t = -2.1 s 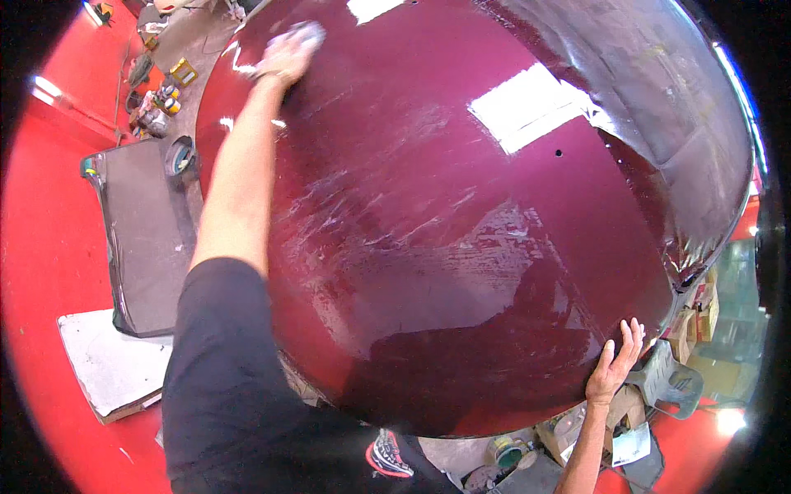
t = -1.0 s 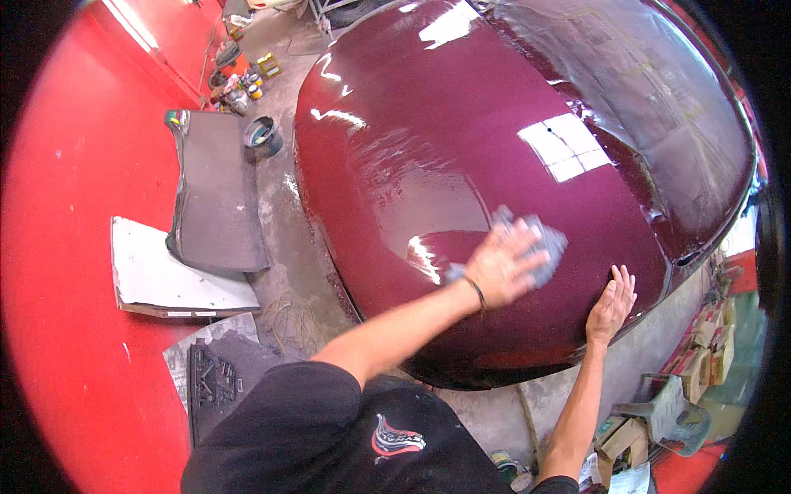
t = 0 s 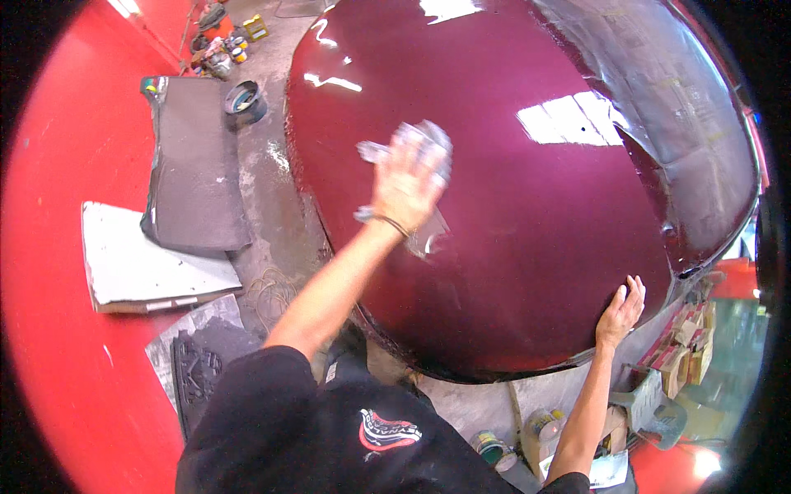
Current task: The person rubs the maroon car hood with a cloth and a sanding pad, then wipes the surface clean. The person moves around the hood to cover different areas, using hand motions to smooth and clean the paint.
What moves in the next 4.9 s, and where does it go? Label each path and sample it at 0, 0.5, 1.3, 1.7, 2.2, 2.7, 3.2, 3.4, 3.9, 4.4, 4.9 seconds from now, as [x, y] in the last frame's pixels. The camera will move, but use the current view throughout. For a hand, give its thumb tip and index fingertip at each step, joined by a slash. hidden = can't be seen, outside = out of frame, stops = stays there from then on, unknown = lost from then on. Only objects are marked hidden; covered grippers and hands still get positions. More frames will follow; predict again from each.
grey wiping cloth: [418, 152] [502, 296] [332, 184] [413, 322] [480, 414] [503, 460] [500, 455] [505, 470] [534, 487] [578, 434] [566, 457]
left hand: [438, 181]/[439, 149] [499, 328]/[513, 303] [343, 202]/[330, 178] [420, 343]/[413, 322] [476, 406]/[471, 385] [489, 466]/[518, 447] [500, 457]/[499, 435] [509, 469]/[513, 443] [538, 477]/[545, 476] [575, 430]/[588, 420] [568, 455]/[571, 451]
right hand: [623, 290]/[631, 278] [617, 271]/[626, 258] [624, 288]/[633, 277] [614, 262]/[626, 250] [490, 422]/[479, 391] [496, 467]/[498, 460] [507, 460]/[496, 449] [504, 471]/[496, 461] outside/[522, 486] [567, 440]/[570, 434] [553, 459]/[555, 456]

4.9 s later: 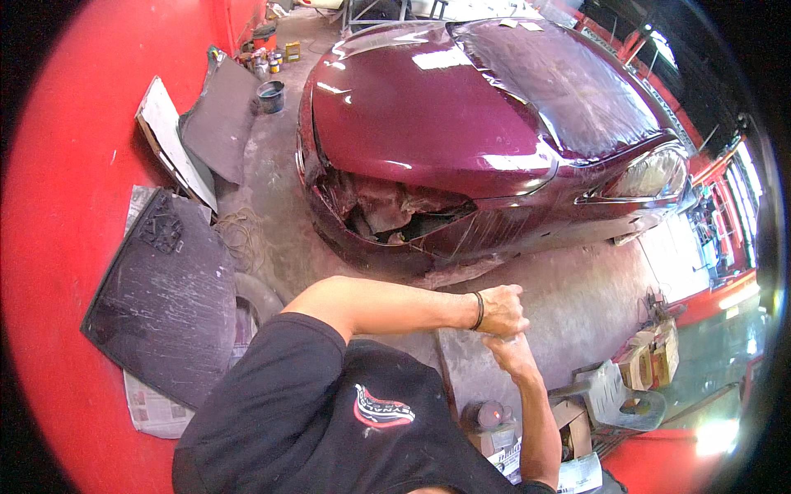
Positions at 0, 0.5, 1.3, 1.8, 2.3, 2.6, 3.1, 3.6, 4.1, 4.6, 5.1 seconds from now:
grey wiping cloth: [504, 336] [486, 331] [501, 333] [509, 335] [512, 343] [482, 329] [437, 309] [395, 282] [382, 284] [362, 269] [414, 283]
left hand: [505, 328]/[507, 322] [480, 322]/[493, 313] [488, 325]/[487, 321] [514, 328]/[532, 323] [511, 335]/[510, 328] [468, 328]/[467, 325] [432, 321]/[433, 292] [394, 285]/[394, 274] [372, 278]/[375, 275] [352, 233]/[366, 250] [436, 268]/[440, 273]
right hand: [487, 339]/[491, 343] [478, 335]/[490, 334] [467, 333]/[471, 334] [499, 329]/[492, 336] [488, 348]/[499, 356] [455, 339]/[462, 335] [434, 322]/[447, 298] [401, 289]/[411, 287] [403, 269]/[402, 268] [383, 255]/[360, 249] [414, 296]/[419, 287]

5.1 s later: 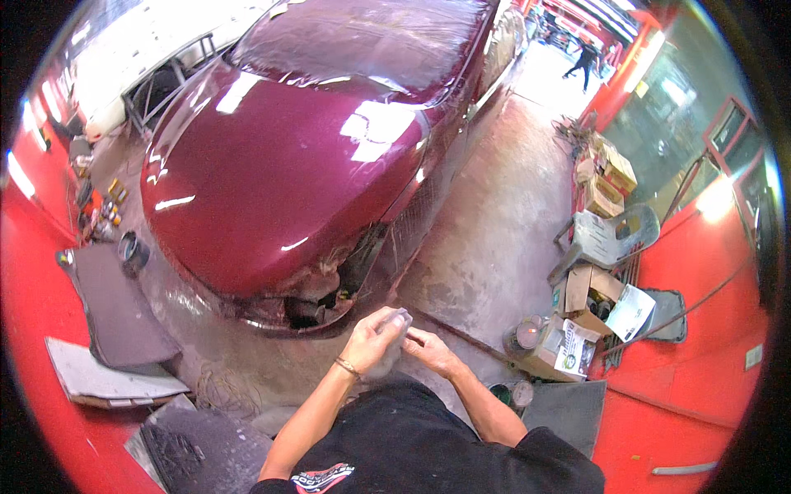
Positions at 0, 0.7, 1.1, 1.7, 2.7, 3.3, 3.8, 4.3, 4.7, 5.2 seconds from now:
grey wiping cloth: [393, 340] [395, 172] [381, 169] [271, 158] [406, 144] [241, 256] [179, 216] [204, 245] [275, 269] [381, 180]
left hand: [403, 321]/[407, 318] [342, 234]/[332, 215] [253, 415]/[249, 415] [259, 442]/[269, 450] [333, 463]/[336, 466] [274, 436]/[284, 438] [413, 491]/[422, 487] [381, 466]/[392, 461] [403, 448]/[410, 443] [427, 441]/[428, 447]
right hand: [401, 344]/[395, 330] [376, 162]/[388, 146] [356, 171]/[377, 142] [235, 166]/[253, 137] [389, 138]/[397, 120] [233, 282]/[218, 266] [172, 233]/[166, 228] [211, 277]/[212, 268] [292, 294]/[286, 289] [390, 189]/[370, 183]

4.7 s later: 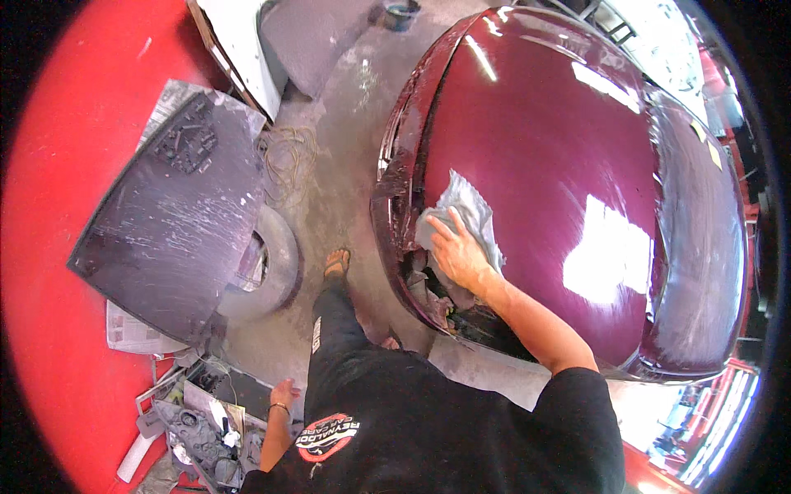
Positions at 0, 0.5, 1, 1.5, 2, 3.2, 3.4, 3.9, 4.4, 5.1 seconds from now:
grey wiping cloth: [461, 230] [572, 327] [612, 300] [421, 216] [553, 267] [616, 329] [609, 278] [496, 150] [526, 184] [496, 61]
left hand: [288, 378]/[295, 381] [303, 400]/[296, 400] [282, 390]/[278, 393] [255, 359]/[256, 369] [238, 247]/[231, 257] [236, 294]/[231, 309] [218, 291]/[211, 306] [223, 149]/[223, 158] [194, 219]/[190, 233] [230, 114]/[221, 126]
right hand: [438, 259]/[441, 248] [564, 336]/[569, 318] [599, 272]/[620, 260] [393, 206]/[386, 207] [519, 245]/[550, 241] [616, 308]/[637, 309] [600, 244]/[624, 248] [464, 145]/[494, 133] [514, 158]/[548, 174] [462, 46]/[491, 49]

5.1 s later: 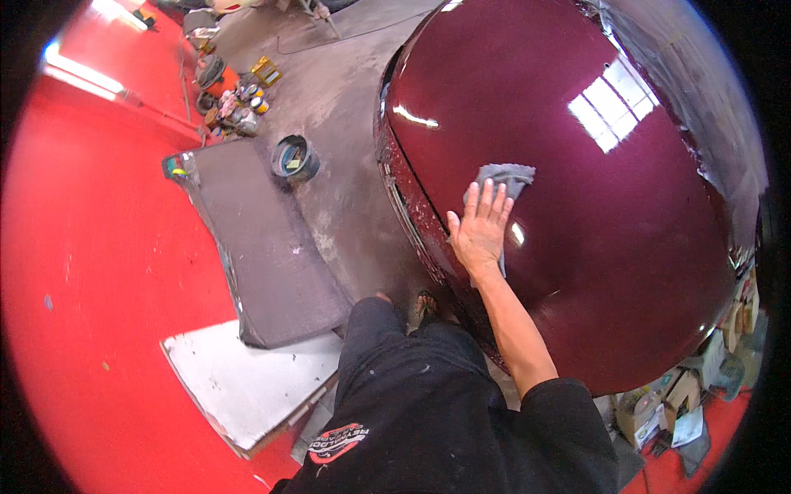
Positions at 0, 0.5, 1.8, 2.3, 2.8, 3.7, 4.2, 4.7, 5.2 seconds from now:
grey wiping cloth: [497, 195] [422, 107] [575, 70] [669, 187] [669, 176] outside [450, 35] [385, 170] [376, 209]
left hand: [342, 401]/[344, 409] [294, 271]/[291, 275] [446, 77]/[441, 57] [438, 72]/[435, 54] [451, 82]/[443, 59] [447, 68]/[457, 56] [366, 56]/[376, 49] [303, 168]/[308, 160] [361, 170]/[377, 166]
right hand: [451, 213]/[476, 184] [392, 131]/[401, 104] [544, 46]/[574, 43] [669, 158]/[685, 167] [661, 147]/[683, 162] outside [433, 50]/[433, 41] [383, 174]/[379, 166] [365, 239]/[404, 196]

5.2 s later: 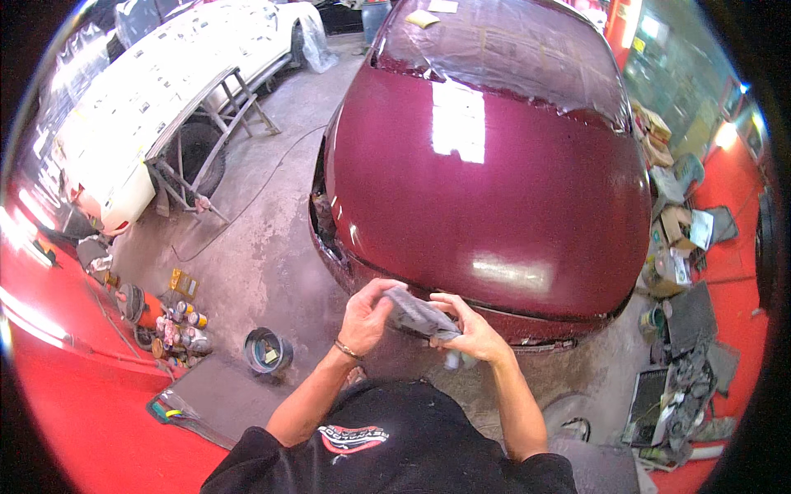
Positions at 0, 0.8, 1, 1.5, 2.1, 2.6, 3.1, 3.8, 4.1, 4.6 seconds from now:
grey wiping cloth: [423, 317] [354, 344] [375, 340] [398, 325] [475, 377] outside [397, 492] [451, 309] [408, 314] [331, 327]
left hand: [391, 299]/[401, 288] [354, 359]/[353, 318] [355, 355]/[357, 345] [387, 325]/[390, 303] [410, 239]/[408, 211] [436, 145]/[436, 132] [442, 127]/[446, 116] [412, 279]/[436, 243] [391, 316]/[405, 289] [315, 321]/[333, 324]
right hand: [431, 344]/[429, 296] [362, 354]/[363, 339] [384, 351]/[393, 345] [391, 329]/[383, 327] [465, 374]/[463, 379] [438, 484]/[430, 485] [394, 485]/[389, 485] [443, 310]/[439, 313] [392, 321]/[396, 324] [320, 311]/[327, 309]

